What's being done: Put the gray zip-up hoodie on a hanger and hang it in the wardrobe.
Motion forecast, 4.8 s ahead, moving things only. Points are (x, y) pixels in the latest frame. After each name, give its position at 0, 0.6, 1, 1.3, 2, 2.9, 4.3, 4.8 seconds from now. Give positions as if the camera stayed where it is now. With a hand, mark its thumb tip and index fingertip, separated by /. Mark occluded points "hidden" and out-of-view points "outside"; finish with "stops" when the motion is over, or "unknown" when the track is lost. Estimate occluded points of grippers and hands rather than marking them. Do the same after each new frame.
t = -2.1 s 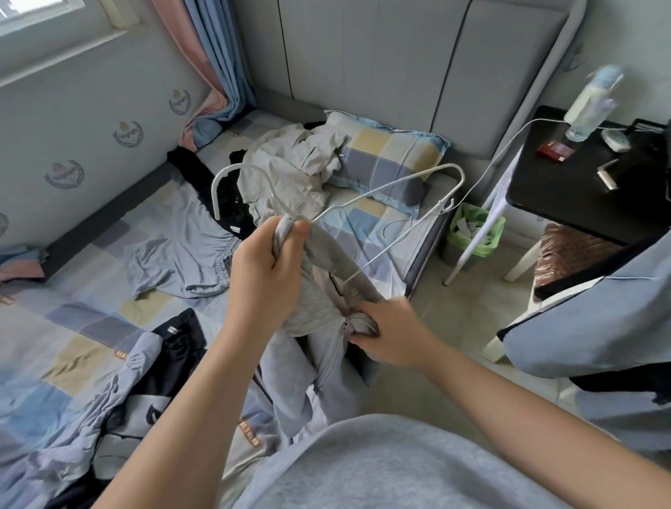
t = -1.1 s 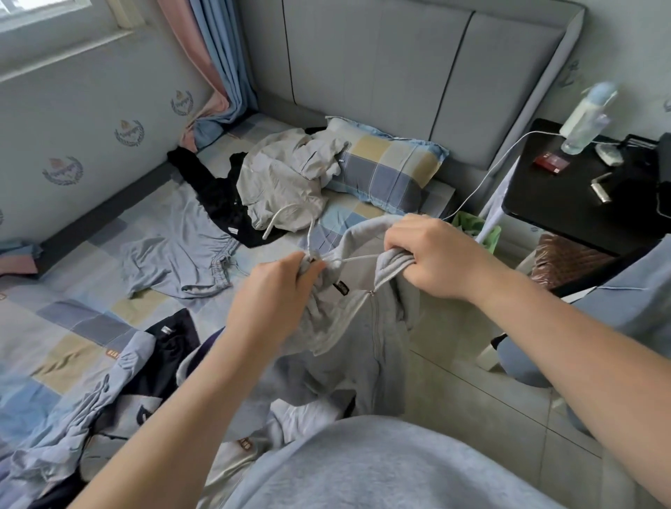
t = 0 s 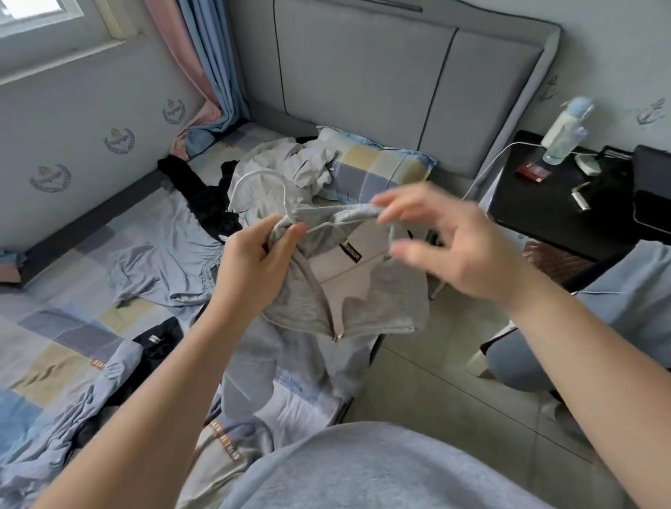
gray zip-up hoodie: (335, 310) (355, 327) (346, 329) (342, 340) (352, 331) (355, 353) (365, 332) (606, 426)
white wire hanger: (296, 215) (333, 217) (363, 228) (353, 245) (414, 231) (364, 258) (380, 225) outside
left hand: (298, 224)/(281, 254) (338, 233)/(315, 252) (258, 206)/(257, 222) (312, 224)/(311, 245) (250, 244)/(239, 258) (320, 277)/(284, 288) (332, 227)/(297, 252) (550, 287)/(518, 302)
right hand: (389, 249)/(374, 217) (372, 256)/(368, 259) (400, 254)/(399, 270) (390, 276)/(379, 289) (442, 260)/(419, 263) (401, 279)/(390, 296) (457, 262)/(453, 277) outside

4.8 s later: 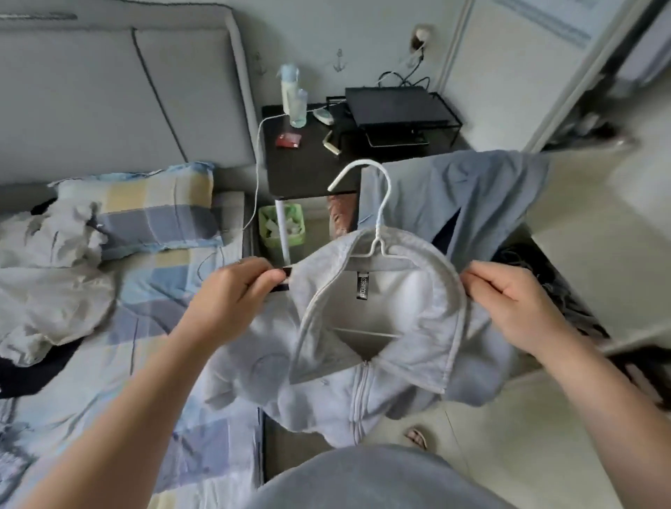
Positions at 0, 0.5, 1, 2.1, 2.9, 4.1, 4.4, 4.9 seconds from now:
gray zip-up hoodie: (367, 352) (613, 335) outside outside outside outside outside outside
white wire hanger: (377, 248) outside outside outside hidden outside outside outside
left hand: (284, 266)/(272, 292) (535, 226)/(538, 227) outside outside outside outside outside outside
right hand: (456, 277)/(467, 303) outside outside outside outside outside outside outside

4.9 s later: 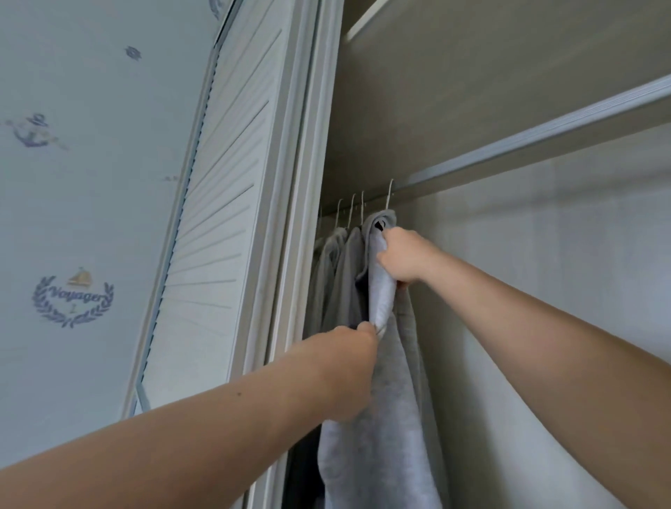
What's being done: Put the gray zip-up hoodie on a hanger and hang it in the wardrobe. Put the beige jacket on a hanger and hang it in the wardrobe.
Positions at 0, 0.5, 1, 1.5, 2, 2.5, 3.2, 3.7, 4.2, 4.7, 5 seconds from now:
gray zip-up hoodie: (388, 399) (381, 439) outside hidden hidden hidden hidden hidden hidden hidden hidden
white wire hanger: (388, 204) (395, 209) (392, 170) hidden hidden hidden hidden hidden hidden hidden hidden
left hand: (346, 378)/(369, 329) (360, 385)/(362, 364) unknown
right hand: (383, 253)/(388, 257) (384, 276)/(388, 264) outside/(190, 357) unknown

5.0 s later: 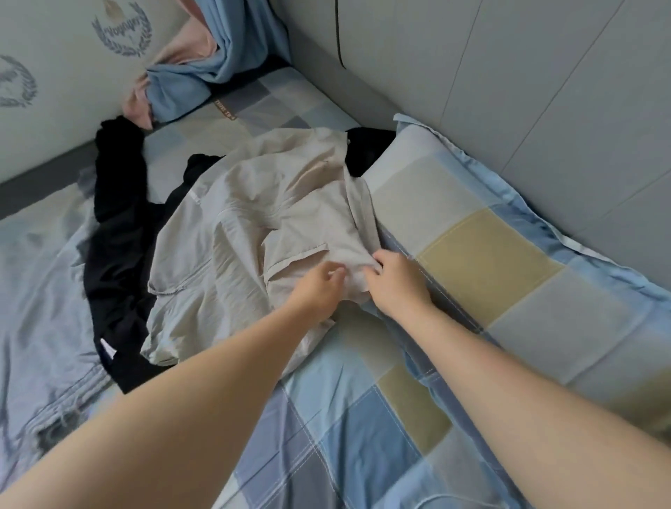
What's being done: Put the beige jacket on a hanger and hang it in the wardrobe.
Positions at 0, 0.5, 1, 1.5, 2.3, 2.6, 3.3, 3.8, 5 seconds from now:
beige jacket: (262, 241) (252, 283) (133, 409) outside outside outside outside hidden hidden
left hand: (343, 267)/(344, 268) (271, 436)/(262, 430) outside unknown
right hand: (375, 268)/(381, 279) outside outside unknown

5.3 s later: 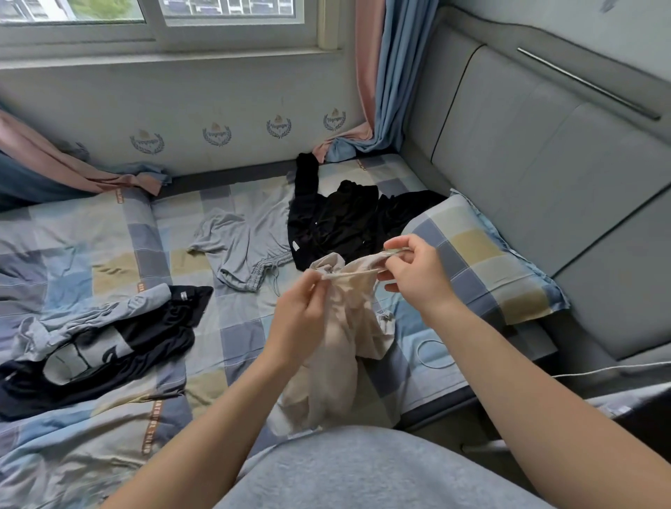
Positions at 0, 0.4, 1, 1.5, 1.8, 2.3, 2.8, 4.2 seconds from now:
beige jacket: (335, 336) (313, 322) (315, 333) (343, 340) (323, 330) (325, 328) (363, 333) (359, 343)
left hand: (325, 282)/(328, 300) (298, 242)/(309, 257) (295, 260)/(294, 248) (335, 293)/(348, 293) (304, 261)/(317, 261) (281, 259)/(281, 252) (364, 325)/(353, 313) (370, 337)/(361, 303)
right hand: (390, 259)/(383, 250) (327, 327)/(325, 296) (359, 299)/(374, 316) (355, 239)/(343, 249) (341, 314)/(343, 296) (363, 318)/(368, 329) (364, 257)/(357, 257) (358, 271)/(354, 275)

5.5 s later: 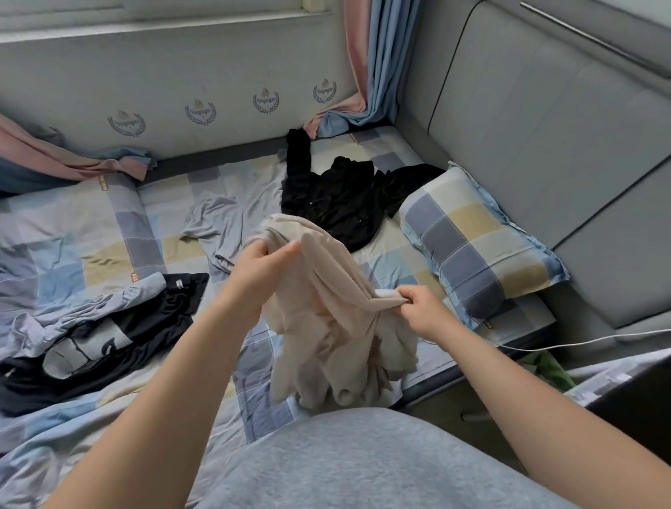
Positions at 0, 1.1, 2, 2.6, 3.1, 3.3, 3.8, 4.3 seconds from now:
beige jacket: (333, 320) (344, 323) (348, 336) (383, 321) (367, 318) (362, 330) (363, 335) (357, 346)
left hand: (297, 240)/(295, 249) (309, 262)/(316, 274) (321, 303)/(321, 310) (371, 282)/(344, 281) (309, 300)/(322, 277) (305, 280)/(322, 288) (293, 317)/(298, 319) (313, 353)/(305, 350)
right hand: (404, 309)/(397, 316) (388, 261)/(388, 268) (400, 289)/(401, 280) (402, 252)/(392, 242) (417, 309)/(409, 269) (444, 311)/(433, 309) (426, 304)/(411, 308) (421, 350)/(418, 321)

